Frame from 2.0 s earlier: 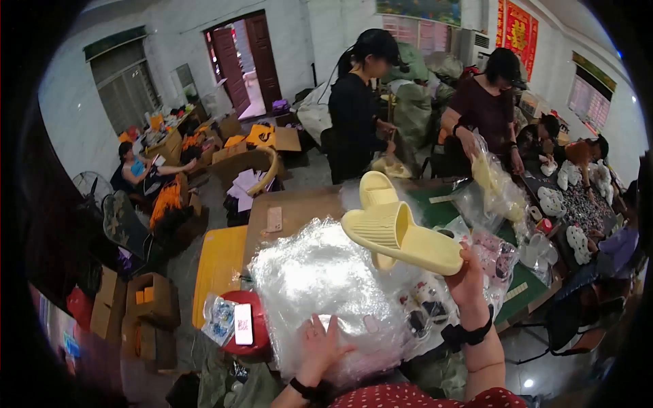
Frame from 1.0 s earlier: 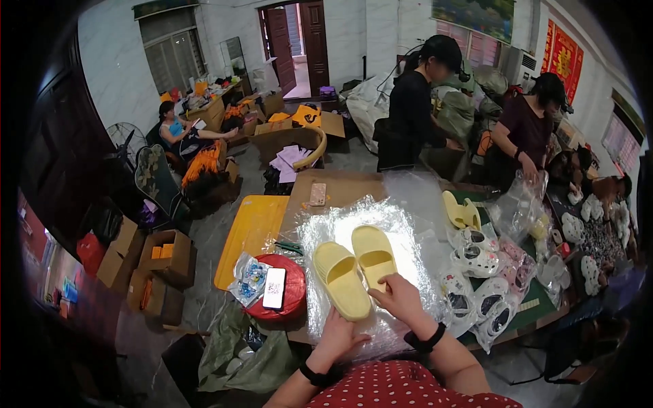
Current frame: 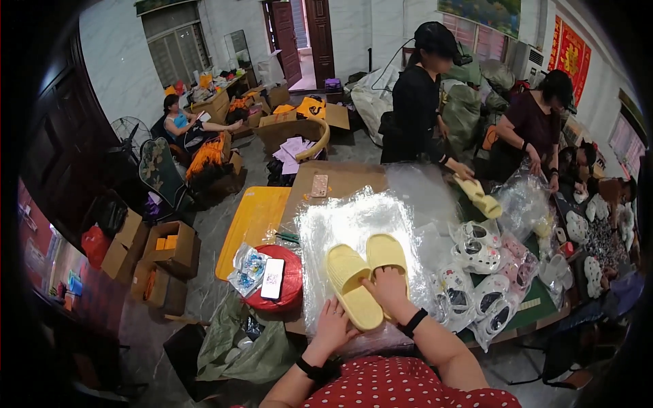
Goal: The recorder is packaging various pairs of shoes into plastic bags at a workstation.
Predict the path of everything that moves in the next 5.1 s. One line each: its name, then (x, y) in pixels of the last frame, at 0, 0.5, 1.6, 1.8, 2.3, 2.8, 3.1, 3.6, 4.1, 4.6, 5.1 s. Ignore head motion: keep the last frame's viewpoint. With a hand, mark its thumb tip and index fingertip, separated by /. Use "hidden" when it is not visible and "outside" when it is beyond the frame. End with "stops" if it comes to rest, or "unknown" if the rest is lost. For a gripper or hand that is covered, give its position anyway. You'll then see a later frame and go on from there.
pair of yellow slide slippers: (367, 277) (442, 263) (454, 313) (452, 313) (439, 320) (417, 320) (417, 325) (399, 295) (365, 250) (363, 262) (363, 262)
clear plastic bag: (362, 263) (362, 263) (362, 263) (362, 269) (358, 268) (357, 265) (358, 265) (366, 267) (366, 268) (363, 276) (363, 278)
left hand: (359, 331)/(353, 303) (364, 332)/(361, 301) (367, 318)/(366, 302) (365, 311)/(364, 302) (373, 297)/(369, 294) (377, 297)/(377, 297) (379, 295)/(379, 289) (400, 313)/(403, 306) (379, 321)/(384, 315) (324, 318)/(310, 302) (316, 319)/(301, 298)
right hand: (363, 279)/(378, 275) (450, 264)/(453, 272) (456, 317)/(458, 311) (454, 318)/(456, 311) (440, 330)/(443, 316) (424, 332)/(427, 324) (419, 337)/(428, 335) (396, 310)/(403, 307) (364, 250)/(372, 252) (408, 321)/(408, 320) (416, 301)/(420, 284)

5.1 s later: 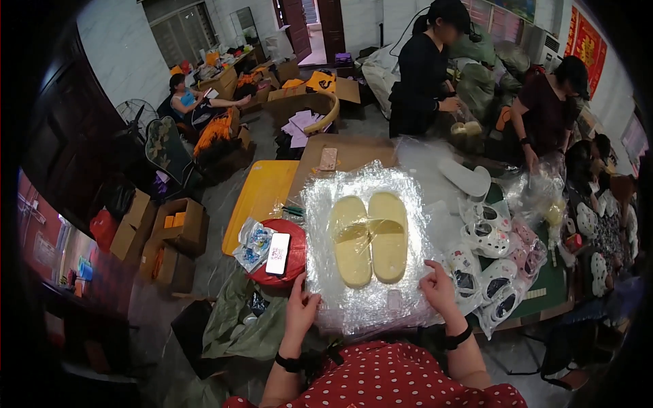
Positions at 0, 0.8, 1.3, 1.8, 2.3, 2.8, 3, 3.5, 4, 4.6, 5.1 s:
pair of yellow slide slippers: (369, 239) (369, 239) (376, 247) (374, 245) (377, 245) (379, 244) (380, 243) (388, 241) (284, 262) (264, 321) (265, 314)
clear plastic bag: (369, 255) (371, 256) (374, 251) (371, 246) (373, 243) (376, 241) (378, 240) (387, 238) (287, 263) (267, 323) (266, 316)
left hand: (320, 296)/(305, 274) (326, 311)/(330, 306) (328, 279)/(327, 279) (331, 279)/(322, 271) (351, 274)/(328, 260) (357, 272)/(349, 268) (355, 276)/(350, 269) (371, 287)/(369, 267) (296, 306)/(290, 294) (260, 335)/(257, 331) (256, 311)/(251, 309)
right hand: (422, 282)/(427, 264) (424, 298)/(421, 294) (421, 267)/(422, 271) (396, 279)/(401, 268) (396, 276)/(411, 258) (400, 274)/(423, 251) (405, 276)/(432, 249) (401, 277)/(415, 254) (375, 298)/(380, 269) (387, 288)/(388, 284) (397, 294)/(398, 293)

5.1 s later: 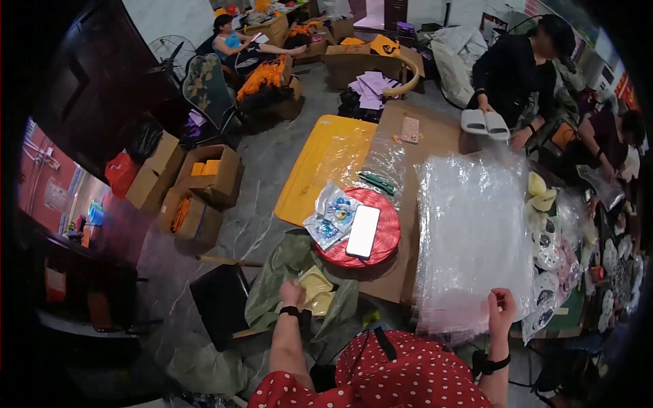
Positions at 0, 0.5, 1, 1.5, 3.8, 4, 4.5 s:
pair of yellow slide slippers: (540, 192) (540, 192) (540, 192) (540, 192) (480, 264) (474, 261) (496, 254)
left hand: (303, 287)/(296, 283) (318, 306)/(288, 297) (320, 320)/(288, 309) (475, 302)/(475, 271) (457, 303)/(463, 278) (459, 304)/(462, 282) (461, 304)/(466, 270)
right hand: (493, 294)/(493, 293) (498, 293)/(500, 291) (531, 278)/(533, 275) (521, 229)/(524, 223) (472, 273)/(478, 260) (466, 262)/(475, 255) (490, 252)/(495, 254)

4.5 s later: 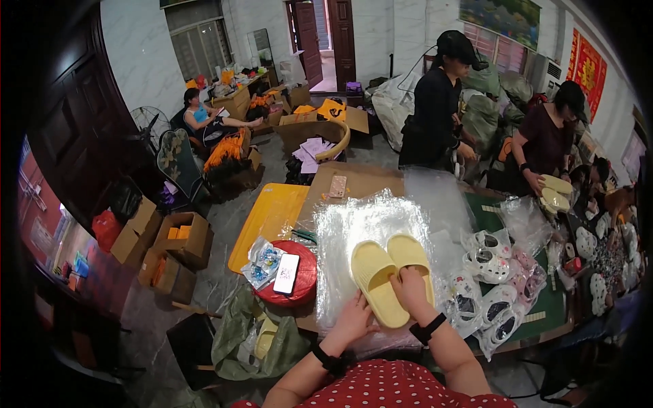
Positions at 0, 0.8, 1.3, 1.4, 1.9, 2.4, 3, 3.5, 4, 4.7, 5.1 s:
pair of yellow slide slippers: (392, 277) (458, 297) (431, 313) (426, 315) (414, 326) (408, 335) (405, 335) (418, 322) (382, 273) (376, 264) (376, 264)
clear plastic bag: (371, 263) (371, 263) (369, 270) (370, 270) (369, 270) (373, 268) (370, 268) (372, 270) (381, 275) stops
left hand: (378, 327)/(374, 297) (371, 314)/(368, 290) (371, 309)/(366, 305) (371, 309)/(366, 305) (368, 305)/(366, 301) (382, 301)/(377, 299) (372, 294)/(369, 293) (391, 318)/(388, 313) (399, 327)/(396, 324) (345, 318)/(335, 303) (349, 331)/(357, 315)
right hand: (392, 277)/(401, 279) (461, 309)/(466, 308) (442, 326)/(443, 312) (437, 326)/(438, 313) (424, 336)/(425, 327) (412, 344)/(421, 343) (412, 347)/(419, 343) (411, 329)/(418, 327) (387, 290)/(388, 289) (404, 317)/(407, 304) (455, 299)/(449, 285)

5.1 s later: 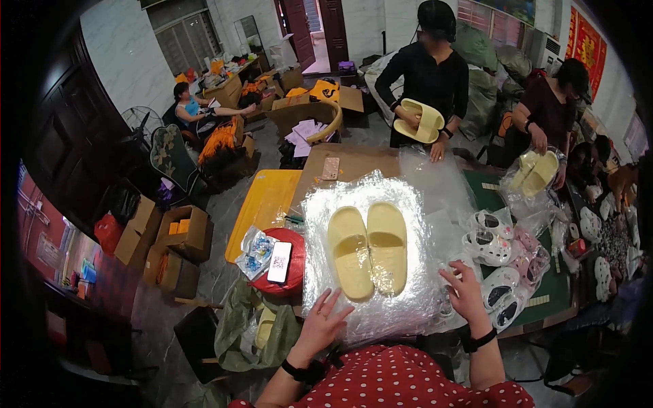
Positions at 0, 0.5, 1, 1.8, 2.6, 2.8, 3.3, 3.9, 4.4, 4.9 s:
pair of yellow slide slippers: (367, 250) (367, 250) (366, 258) (367, 256) (370, 253) (376, 248) (381, 246) (265, 257) (265, 321) (258, 321)
clear plastic bag: (369, 265) (370, 264) (370, 262) (367, 254) (370, 250) (375, 248) (380, 246) (268, 258) (265, 320) (258, 321)
left hand: (342, 321)/(349, 305) (328, 319)/(330, 309) (326, 301)/(327, 303) (335, 289)/(325, 288) (355, 287)/(346, 273) (351, 291)/(347, 271) (355, 293)/(354, 273) (268, 314)/(263, 300) (266, 288)/(262, 274) (246, 296)/(243, 282)
right hand: (452, 287)/(446, 273) (435, 300)/(437, 295) (430, 280)/(435, 282) (398, 283)/(404, 273) (403, 284)/(421, 265) (407, 288)/(430, 258) (400, 286)/(408, 269) (358, 301)/(368, 277) (362, 298)/(369, 284) (363, 298)/(369, 288)

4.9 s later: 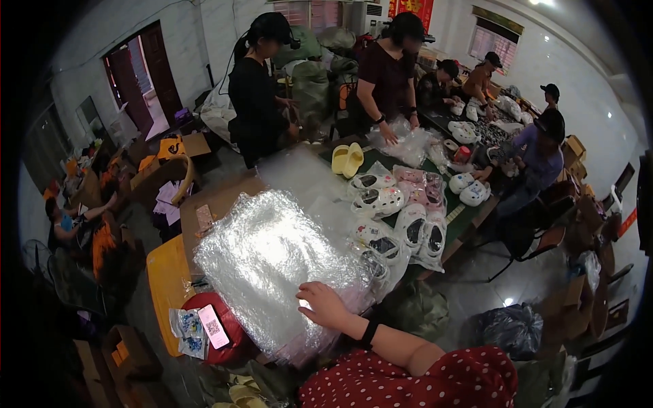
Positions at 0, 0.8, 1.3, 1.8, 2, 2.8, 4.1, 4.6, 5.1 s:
left hand: (209, 373)/(198, 364) (210, 387)/(197, 381) (210, 384)/(196, 378) (210, 381)/(195, 376) (210, 382)/(194, 377) (205, 379)/(183, 373) (302, 299)/(275, 278) (310, 300)/(287, 287) (312, 300)/(286, 281)
right hand: (302, 309)/(300, 297) (303, 309)/(301, 297) (304, 309)/(302, 297) (304, 308)/(301, 296) (304, 309)/(301, 297) (300, 311)/(297, 298) (448, 296)/(453, 288) (436, 293)/(442, 286) (447, 274)/(452, 270)

